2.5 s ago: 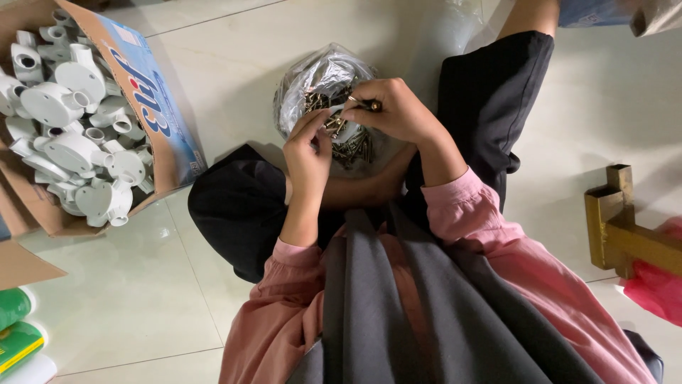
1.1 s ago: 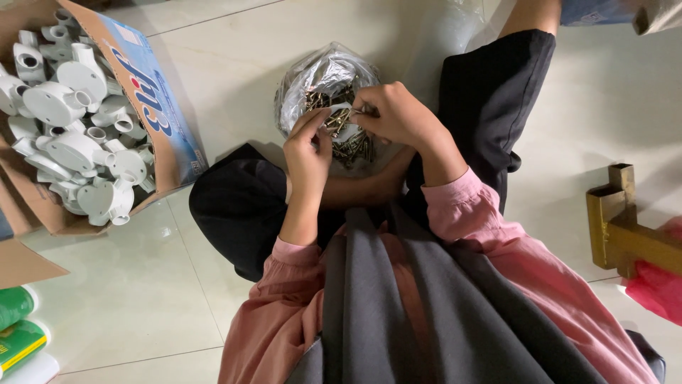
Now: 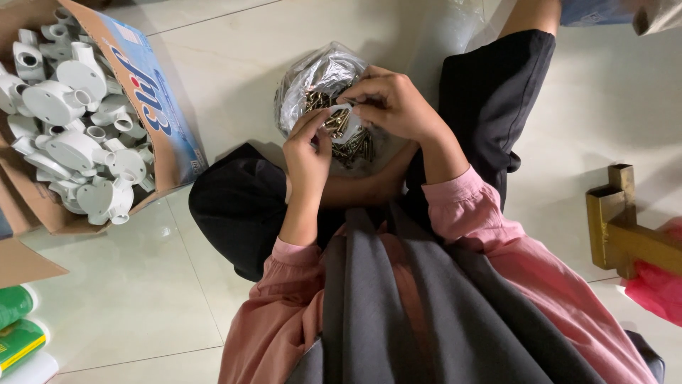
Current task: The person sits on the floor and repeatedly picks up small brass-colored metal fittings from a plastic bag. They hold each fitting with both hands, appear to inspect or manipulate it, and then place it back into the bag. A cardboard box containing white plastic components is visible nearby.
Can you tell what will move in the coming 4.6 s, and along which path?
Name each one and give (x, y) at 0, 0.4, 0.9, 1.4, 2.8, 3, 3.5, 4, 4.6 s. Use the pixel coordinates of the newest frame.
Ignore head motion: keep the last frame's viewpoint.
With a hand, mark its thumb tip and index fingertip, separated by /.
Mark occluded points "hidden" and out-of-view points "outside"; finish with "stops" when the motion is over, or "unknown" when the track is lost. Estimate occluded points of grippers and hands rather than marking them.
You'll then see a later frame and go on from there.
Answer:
handful of brass screws: (362, 102) (350, 111) (342, 118) hidden hidden hidden hidden hidden hidden
handful of brass screws: hidden hidden hidden hidden hidden hidden (373, 128) (371, 112) (368, 112)
right hand: (352, 108)/(340, 99) (344, 113)/(344, 108) (346, 117)/(343, 114) (346, 170)/(354, 176) (338, 171)/(343, 171) (338, 173)/(343, 172) (359, 139)/(355, 144) (358, 118)/(363, 120) (354, 122)/(356, 112)

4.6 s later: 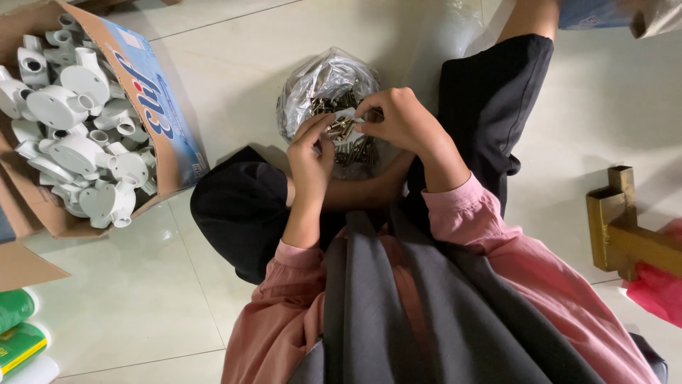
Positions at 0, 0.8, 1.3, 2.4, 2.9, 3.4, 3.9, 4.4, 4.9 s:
handful of brass screws: (369, 115) (363, 124) (354, 124) (349, 121) (350, 132) (351, 118) (352, 102) (353, 84) (335, 107)
left hand: (323, 131)/(333, 114) (323, 131)/(334, 114) (326, 131)/(335, 116) (323, 131)/(334, 115) (324, 131)/(332, 113) (322, 133)/(336, 115) (323, 134)/(339, 132) (320, 131)/(331, 118) (318, 131)/(328, 116)
right hand: (355, 126)/(357, 116) (356, 133)/(348, 128) (348, 132)/(344, 127) (343, 125)/(340, 122) (339, 142)/(323, 134) (336, 134)/(352, 130) (360, 108)/(364, 113) (344, 87)/(336, 86) (327, 117)/(323, 110)

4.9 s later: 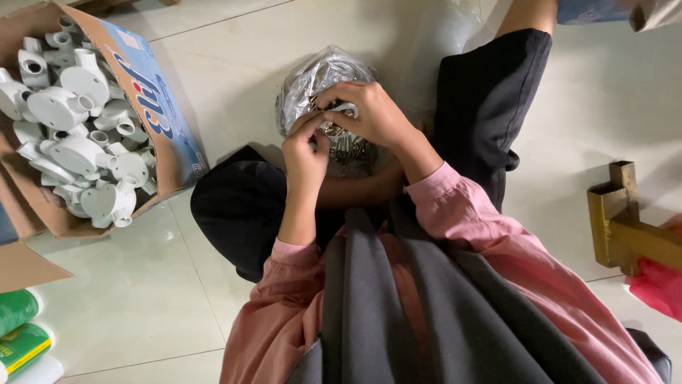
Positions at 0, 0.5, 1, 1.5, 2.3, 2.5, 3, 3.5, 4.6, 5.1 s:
handful of brass screws: hidden hidden hidden hidden hidden (336, 153) (346, 114) (366, 100) (357, 102) (349, 105)
left hand: (317, 128)/(327, 113) (318, 127)/(329, 111) (321, 130)/(334, 116) (324, 139)/(342, 128) (310, 127)/(323, 106) (308, 125)/(321, 105) (311, 126)/(321, 107) stops
right hand: (326, 114)/(322, 107) (354, 162)/(357, 162) (330, 149)/(333, 155) (332, 151)/(334, 158) (332, 158)/(328, 162) (330, 163)/(333, 160) (336, 107)/(326, 107) (349, 86)/(343, 89) (339, 86)/(335, 91) (332, 91)/(331, 97)

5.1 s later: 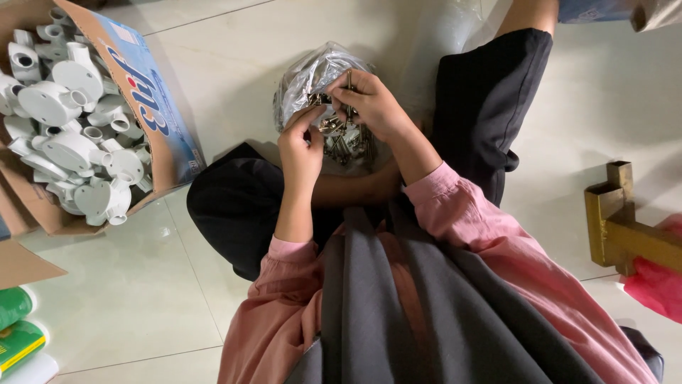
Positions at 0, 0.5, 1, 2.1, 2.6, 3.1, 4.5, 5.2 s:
right hand: (332, 89)/(331, 94) (334, 90)/(331, 92) (338, 85)/(336, 87) (347, 106)/(351, 93) (344, 104)/(348, 97) (338, 103)/(349, 99) (335, 118)/(341, 106) (327, 118)/(332, 110)

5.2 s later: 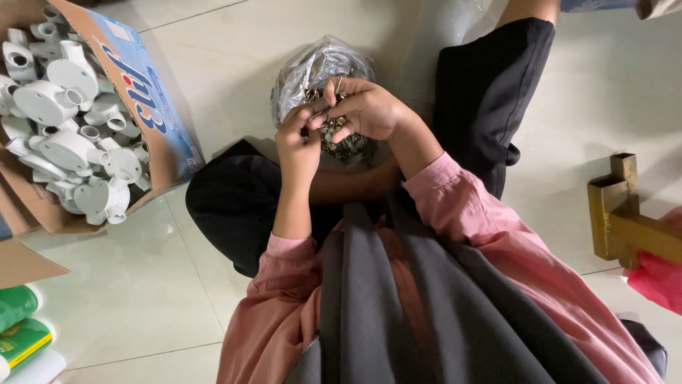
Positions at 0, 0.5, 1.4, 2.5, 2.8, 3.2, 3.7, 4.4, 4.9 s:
small clear plastic pouch of screws: (329, 124) (328, 127) (326, 118) (329, 116) (329, 115) (330, 116) (328, 115) (325, 106) (330, 108)
left hand: (308, 119)/(320, 106) (308, 119)/(321, 106) (308, 121)/(317, 105) (309, 123)/(319, 105) (309, 122)/(318, 104) (310, 123)/(322, 105) (306, 121)/(316, 104) (306, 124)/(318, 118) (315, 124)/(316, 125)
right hand: (324, 114)/(329, 105) (318, 119)/(325, 111) (315, 112)/(320, 111) (336, 110)/(304, 99) (336, 111)/(304, 97) (332, 97)/(303, 86) (335, 117)/(304, 104) (332, 107)/(336, 86) (354, 89)/(347, 84)

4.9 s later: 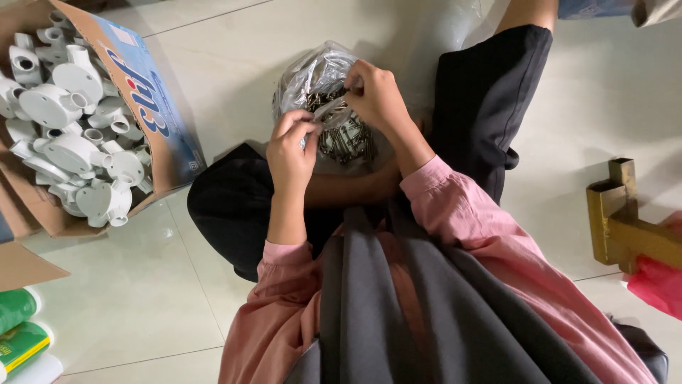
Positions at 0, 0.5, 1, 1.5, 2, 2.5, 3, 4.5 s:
handful of brass screws: hidden hidden hidden hidden hidden (373, 97) (364, 97) (350, 98)
left hand: (317, 127)/(317, 128) (314, 119)/(316, 117) (349, 132)/(306, 88) (349, 133)/(337, 112) (344, 118)/(322, 88) (350, 119)/(328, 88) (353, 119)/(329, 89) (353, 118)/(332, 92)
right hand: (355, 93)/(349, 88) (336, 150)/(336, 152) (322, 148)/(318, 136) (330, 156)/(324, 149) (361, 148)/(356, 144) (372, 90)/(368, 87) (347, 106)/(352, 100) (335, 111)/(336, 96)

